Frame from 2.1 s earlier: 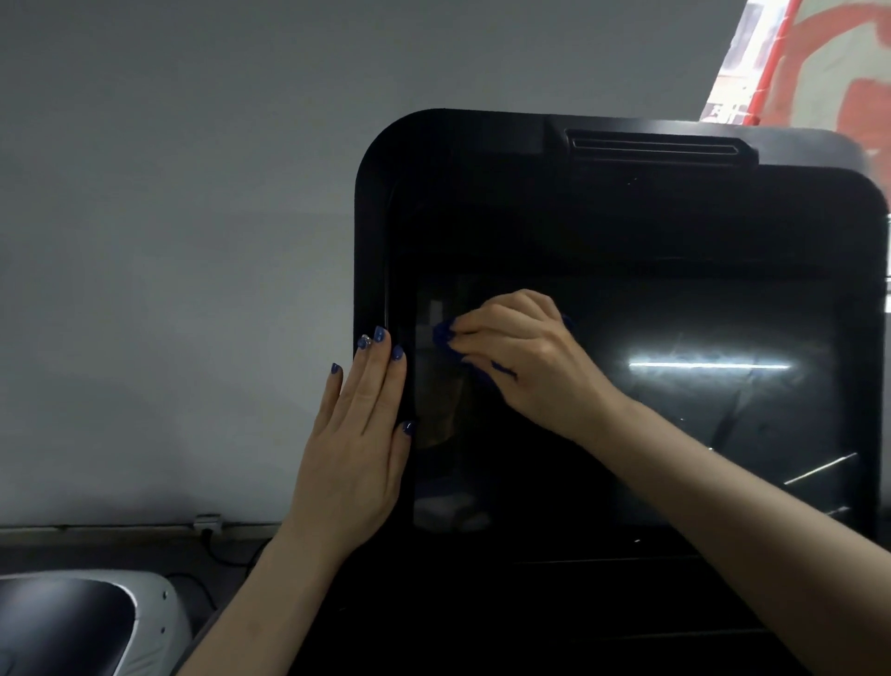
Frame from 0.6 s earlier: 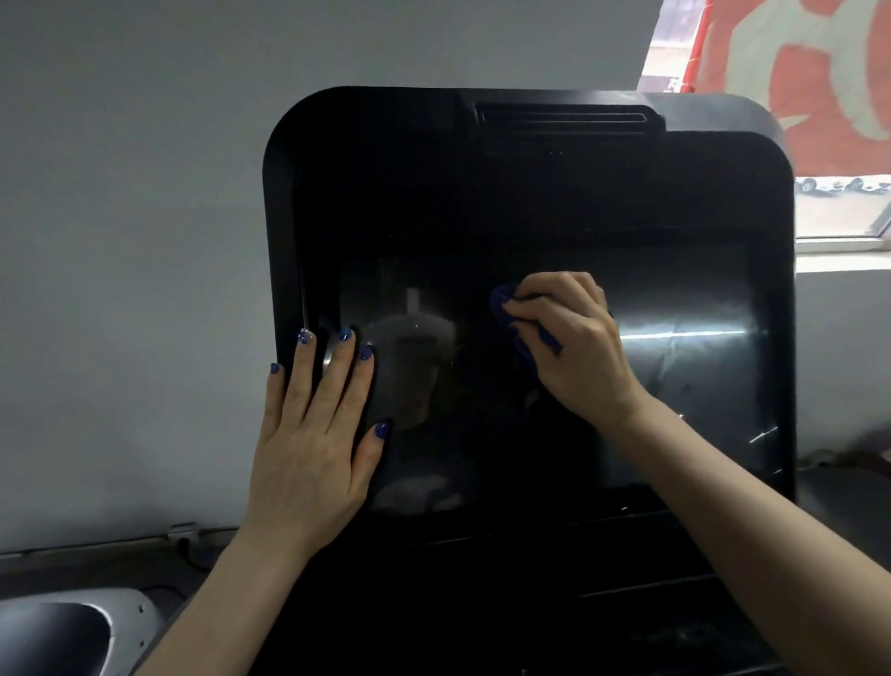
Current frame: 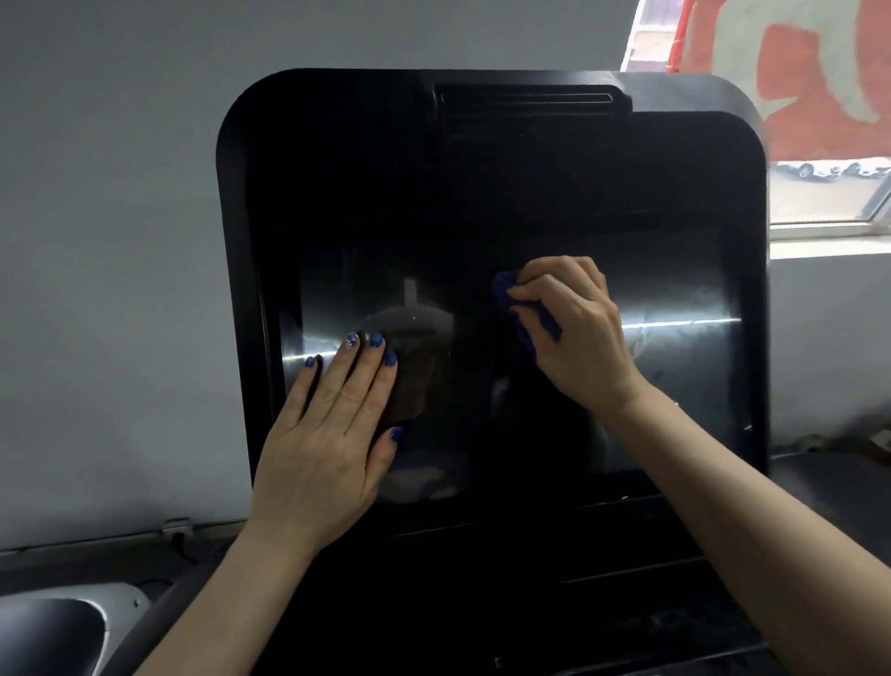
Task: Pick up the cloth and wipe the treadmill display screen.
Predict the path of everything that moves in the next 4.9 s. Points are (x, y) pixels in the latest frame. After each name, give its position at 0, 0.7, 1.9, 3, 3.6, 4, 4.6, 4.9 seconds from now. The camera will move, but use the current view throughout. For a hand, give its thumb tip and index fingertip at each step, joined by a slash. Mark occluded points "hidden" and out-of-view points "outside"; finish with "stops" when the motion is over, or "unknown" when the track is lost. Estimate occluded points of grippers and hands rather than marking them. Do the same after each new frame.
blue cloth: (504, 287) (564, 282) (650, 289) (697, 311) (670, 325) (651, 336) (649, 328) (636, 335)
left hand: (389, 414)/(378, 350) (390, 415)/(379, 350) (419, 431)/(413, 367) stops
right hand: (519, 298)/(517, 294) (581, 289)/(578, 290) (670, 298)/(663, 297) (719, 322)/(712, 327) (691, 338)/(684, 342) (673, 349)/(668, 351) (668, 340)/(664, 342) (658, 352)/(654, 339)

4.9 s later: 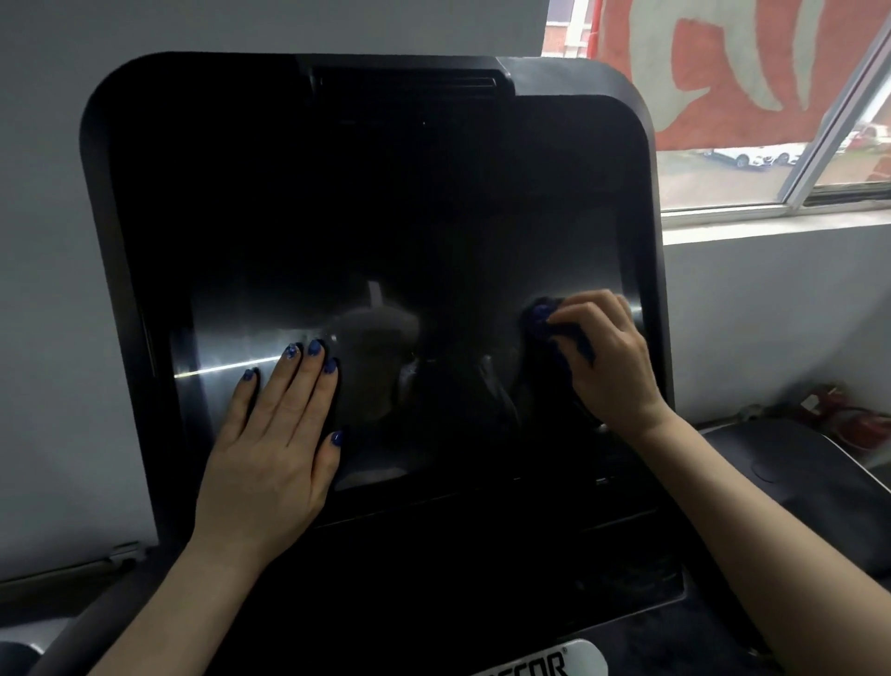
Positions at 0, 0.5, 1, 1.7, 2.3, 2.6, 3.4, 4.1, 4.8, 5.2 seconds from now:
blue cloth: (542, 314) (503, 301) (484, 310) (445, 307) (439, 328) (410, 336) (398, 345) (346, 348) (293, 358) (267, 364)
left hand: (328, 421)/(316, 357) (330, 423)/(317, 357) (274, 426)/(269, 358) (248, 439)/(238, 374) (244, 446)/(235, 381) (247, 457)/(237, 390) (232, 468)/(222, 400) (234, 469)/(224, 401) (231, 476)/(221, 407) (226, 480)/(207, 414)
right hand: (563, 329)/(558, 316) (523, 311)/(517, 307) (499, 319)/(496, 313) (457, 312)/(456, 313) (452, 332)/(452, 327) (423, 342)/(423, 337) (413, 347)/(411, 346) (360, 350)/(360, 344) (308, 363)/(309, 355) (283, 368)/(280, 360)

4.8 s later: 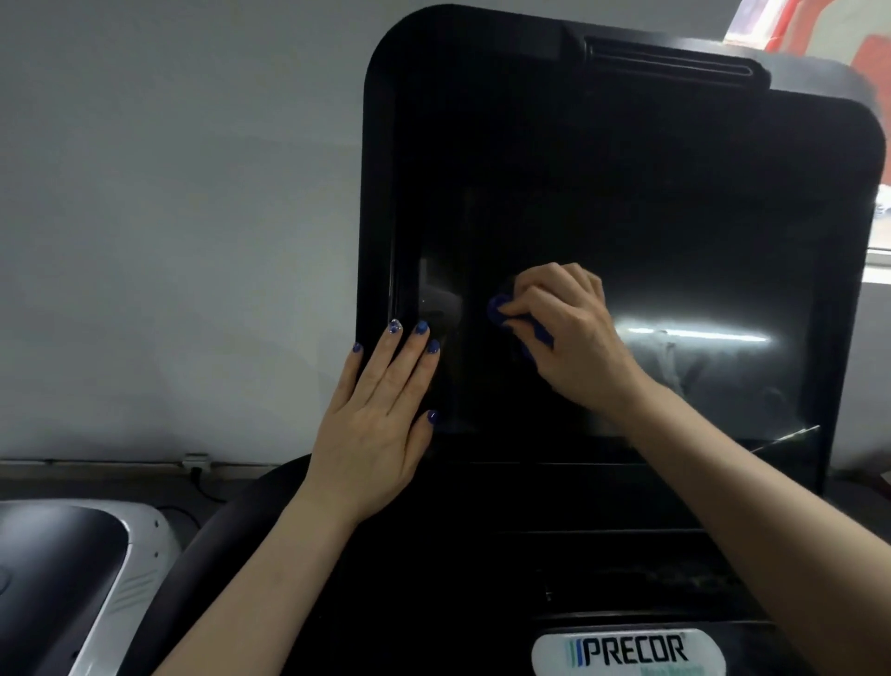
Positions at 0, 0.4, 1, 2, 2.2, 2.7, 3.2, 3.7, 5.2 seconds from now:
blue cloth: (497, 307) (473, 307) (429, 322) (486, 323) (489, 339) (530, 318) (525, 320) (540, 341) (620, 337)
left hand: (426, 399)/(427, 337) (424, 402)/(417, 340) (422, 407)/(421, 348) (432, 416)/(428, 358) (444, 421)/(442, 364) (444, 420)/(441, 362) (469, 415)/(467, 359) (466, 418)/(464, 362) (544, 406)/(541, 350)
right hand: (511, 314)/(511, 307) (487, 313)/(485, 306) (445, 325)/(441, 321) (498, 322)/(497, 323) (504, 341)/(502, 340) (545, 320)/(542, 319) (539, 322)/(535, 321) (557, 341)/(553, 342) (633, 342)/(629, 342)

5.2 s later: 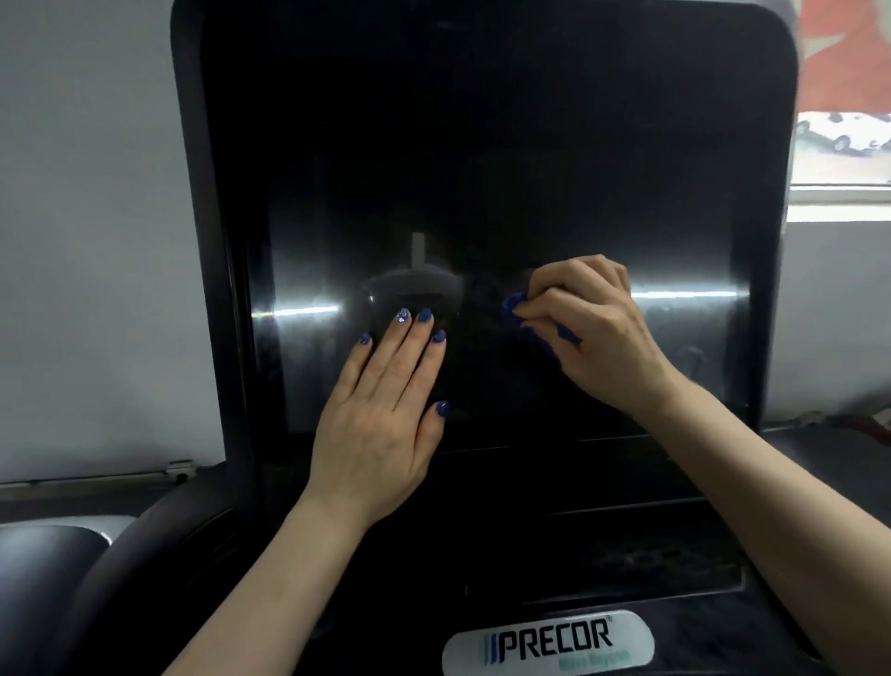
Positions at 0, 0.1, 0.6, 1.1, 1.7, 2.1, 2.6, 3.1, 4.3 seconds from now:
blue cloth: (512, 307) (514, 293) (531, 291) (574, 300) (602, 292) (612, 294) (656, 306) (687, 286) (651, 322)
left hand: (433, 392)/(428, 329) (435, 392)/(430, 330) (436, 392)/(429, 330) (436, 392)/(426, 328) (479, 391)/(478, 332) (478, 393)/(477, 333) (481, 393)/(477, 335) stops
right hand: (526, 311)/(523, 311) (532, 297)/(530, 297) (547, 294)/(544, 298) (594, 303)/(592, 305) (618, 295)/(615, 296) (629, 298)/(626, 300) (675, 305)/(672, 310) (703, 283)/(701, 290) (668, 332)/(662, 330)

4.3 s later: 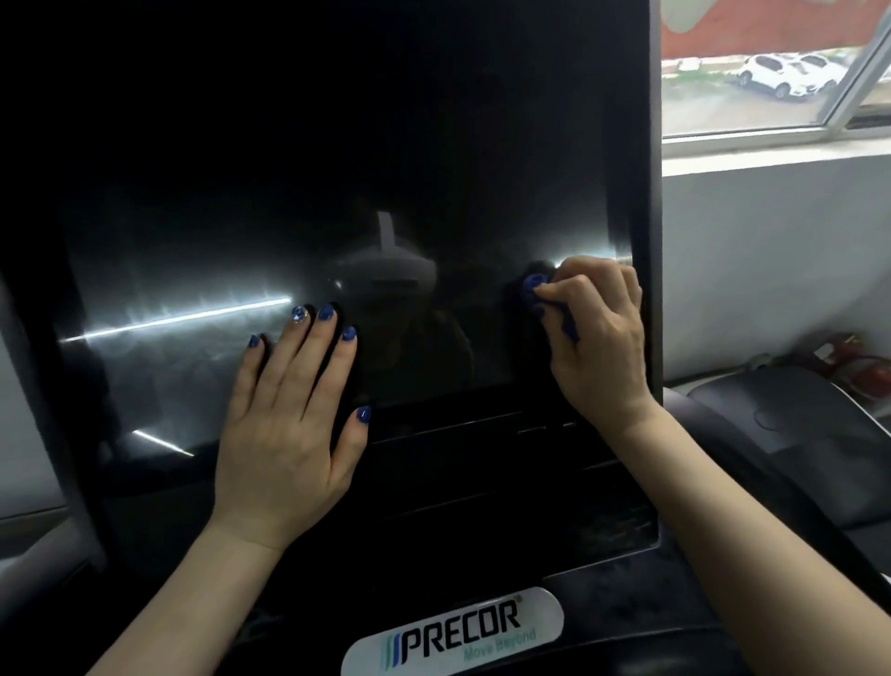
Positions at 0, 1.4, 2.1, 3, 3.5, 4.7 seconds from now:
blue cloth: (532, 289) (464, 292) (412, 313) (363, 338) (294, 339) (113, 369)
left hand: (355, 392)/(337, 326) (280, 421)/(263, 350) (260, 428)/(255, 359) (166, 449)/(159, 379) (147, 473)/(137, 401) (100, 505)/(93, 432)
right hand: (549, 298)/(544, 296) (483, 294)/(477, 298) (424, 315)/(427, 316) (375, 338)/(378, 341) (307, 340)/(308, 343) (127, 373)/(132, 375)

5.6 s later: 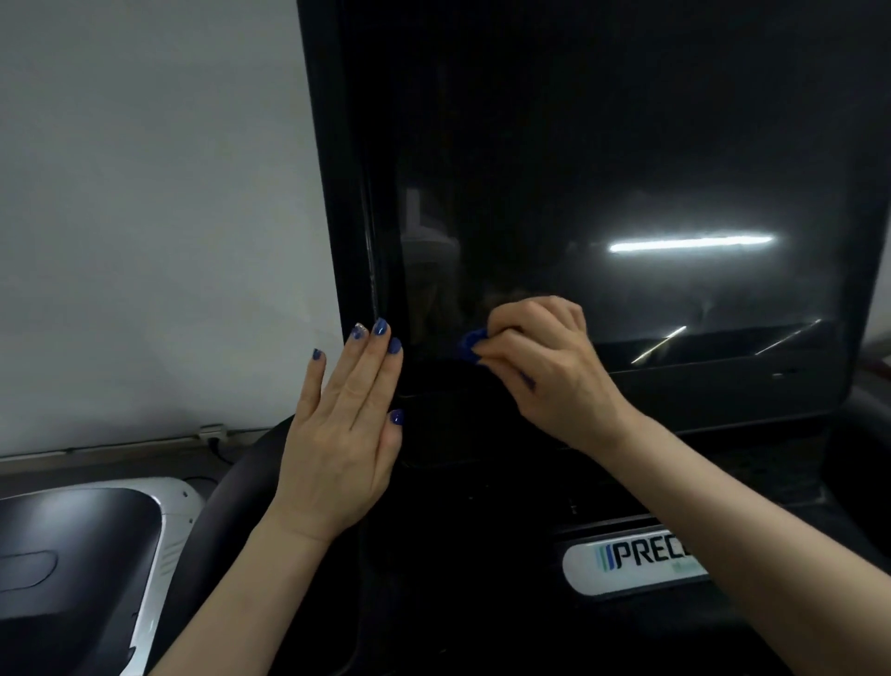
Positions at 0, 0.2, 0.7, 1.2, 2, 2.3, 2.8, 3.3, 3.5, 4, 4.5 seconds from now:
blue cloth: (471, 346) (460, 331) (514, 319) (532, 298) (574, 301) (571, 306) (603, 305) (641, 291) (638, 292) (664, 280) (666, 295)
left hand: (389, 400)/(384, 332) (423, 398)/(423, 332) (435, 394)/(427, 331) (483, 387)/(474, 324) (482, 382)/(474, 325) (519, 383)/(509, 323) (515, 383)/(508, 325) (517, 383)/(508, 325) (558, 382)/(545, 318) (589, 369)/(576, 310) (587, 370)/(579, 311)
right hand: (485, 343)/(484, 344) (473, 338)/(472, 336) (530, 320)/(528, 316) (545, 307)/(543, 302) (590, 304)/(587, 304) (588, 311)/(587, 309) (622, 309)/(618, 302) (654, 296)/(653, 295) (654, 295)/(653, 294) (678, 284)/(675, 283) (686, 299)/(679, 296)

